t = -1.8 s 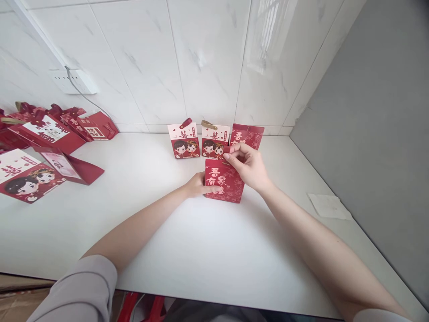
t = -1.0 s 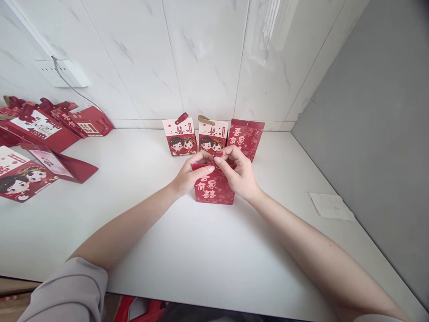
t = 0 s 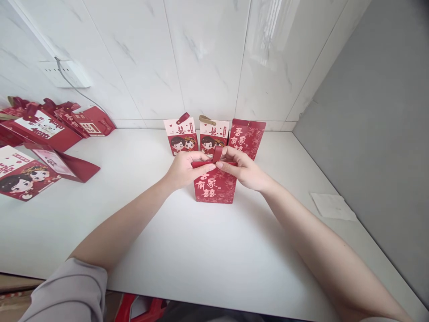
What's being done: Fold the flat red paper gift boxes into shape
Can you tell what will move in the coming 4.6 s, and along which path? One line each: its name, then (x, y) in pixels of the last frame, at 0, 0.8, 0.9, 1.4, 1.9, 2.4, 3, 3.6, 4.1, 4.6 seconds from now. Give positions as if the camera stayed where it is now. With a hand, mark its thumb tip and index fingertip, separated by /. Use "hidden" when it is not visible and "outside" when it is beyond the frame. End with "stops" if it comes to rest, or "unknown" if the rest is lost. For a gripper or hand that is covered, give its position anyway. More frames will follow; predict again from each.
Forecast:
left hand: (215, 166)/(212, 166) (216, 166)/(212, 167) (216, 166)/(212, 166) (216, 166)/(213, 167) (210, 168)/(209, 168) (211, 169)/(210, 169) (216, 175)/(216, 166) (218, 167)/(213, 174) (213, 162)/(215, 156) (211, 162)/(208, 167)
right hand: (217, 164)/(218, 163) (219, 166)/(219, 162) (219, 167)/(219, 162) (218, 167)/(217, 163) (215, 170)/(217, 168) (218, 167)/(223, 172) (221, 160)/(220, 159) (219, 163)/(223, 163) (217, 162)/(225, 171) (220, 166)/(216, 166)

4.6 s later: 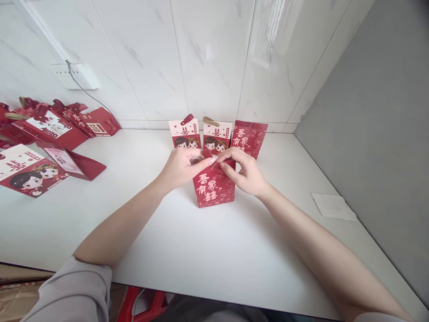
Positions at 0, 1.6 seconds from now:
left hand: (215, 161)/(211, 166) (217, 173)/(213, 174)
right hand: (224, 165)/(220, 165) (231, 160)/(228, 166)

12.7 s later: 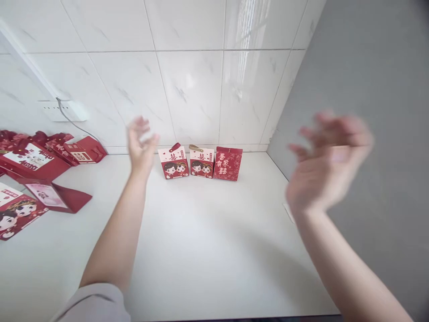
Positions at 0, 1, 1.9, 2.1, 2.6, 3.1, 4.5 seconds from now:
cartoon couple gift box with red strap: (174, 163) (216, 182) (219, 182) (217, 180) (220, 184) (220, 184) (221, 181)
left hand: (165, 146)/(146, 130) (202, 181)/(206, 177) (205, 183)/(212, 178) (203, 180)/(209, 175) (211, 189)/(210, 178) (214, 193)/(214, 183) (217, 203)/(214, 183)
right hand: (298, 156)/(303, 137) (223, 189)/(224, 176) (228, 186)/(224, 176) (225, 191)/(228, 172) (227, 191)/(238, 168) (226, 188)/(227, 178) (223, 205)/(230, 175)

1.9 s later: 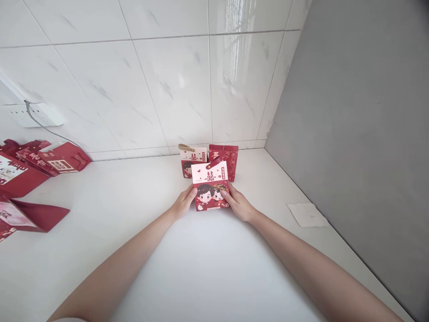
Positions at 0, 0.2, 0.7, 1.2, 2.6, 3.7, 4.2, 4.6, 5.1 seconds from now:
cartoon couple gift box with red strap: (211, 187) (209, 184) (212, 189) (213, 188) (213, 185) (207, 173) (210, 183) (211, 194) (206, 187)
left hand: (196, 188)/(204, 182) (193, 185)/(201, 179) (203, 195)/(202, 182) (207, 199)/(208, 188) (210, 211)/(206, 188) (197, 192)/(195, 175) (196, 190)/(193, 179) (213, 218)/(203, 179) (197, 193)/(205, 182)
right hand: (222, 191)/(218, 179) (219, 197)/(222, 175) (221, 196)/(232, 170) (220, 193)/(221, 181) (217, 214)/(224, 178) (226, 197)/(218, 193) (226, 192)/(228, 176) (214, 212)/(212, 185) (216, 209)/(212, 185)

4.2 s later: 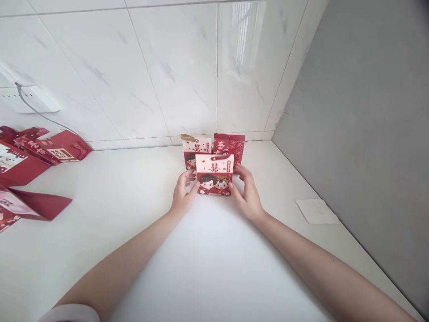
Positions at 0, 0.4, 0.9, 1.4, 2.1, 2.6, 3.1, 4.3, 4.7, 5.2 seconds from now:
cartoon couple gift box with red strap: (214, 175) (215, 187) (210, 180) (210, 180) (212, 173) stops
left hand: (199, 183)/(195, 171) (217, 212)/(206, 172) (200, 187)/(209, 174) (201, 187)/(210, 175) (203, 183)/(204, 171) (205, 184)/(205, 172) unknown
right hand: (231, 186)/(234, 169) (218, 206)/(216, 178) (220, 203)/(216, 178) (220, 202)/(216, 179) (222, 195)/(229, 169) (223, 193)/(223, 174) stops

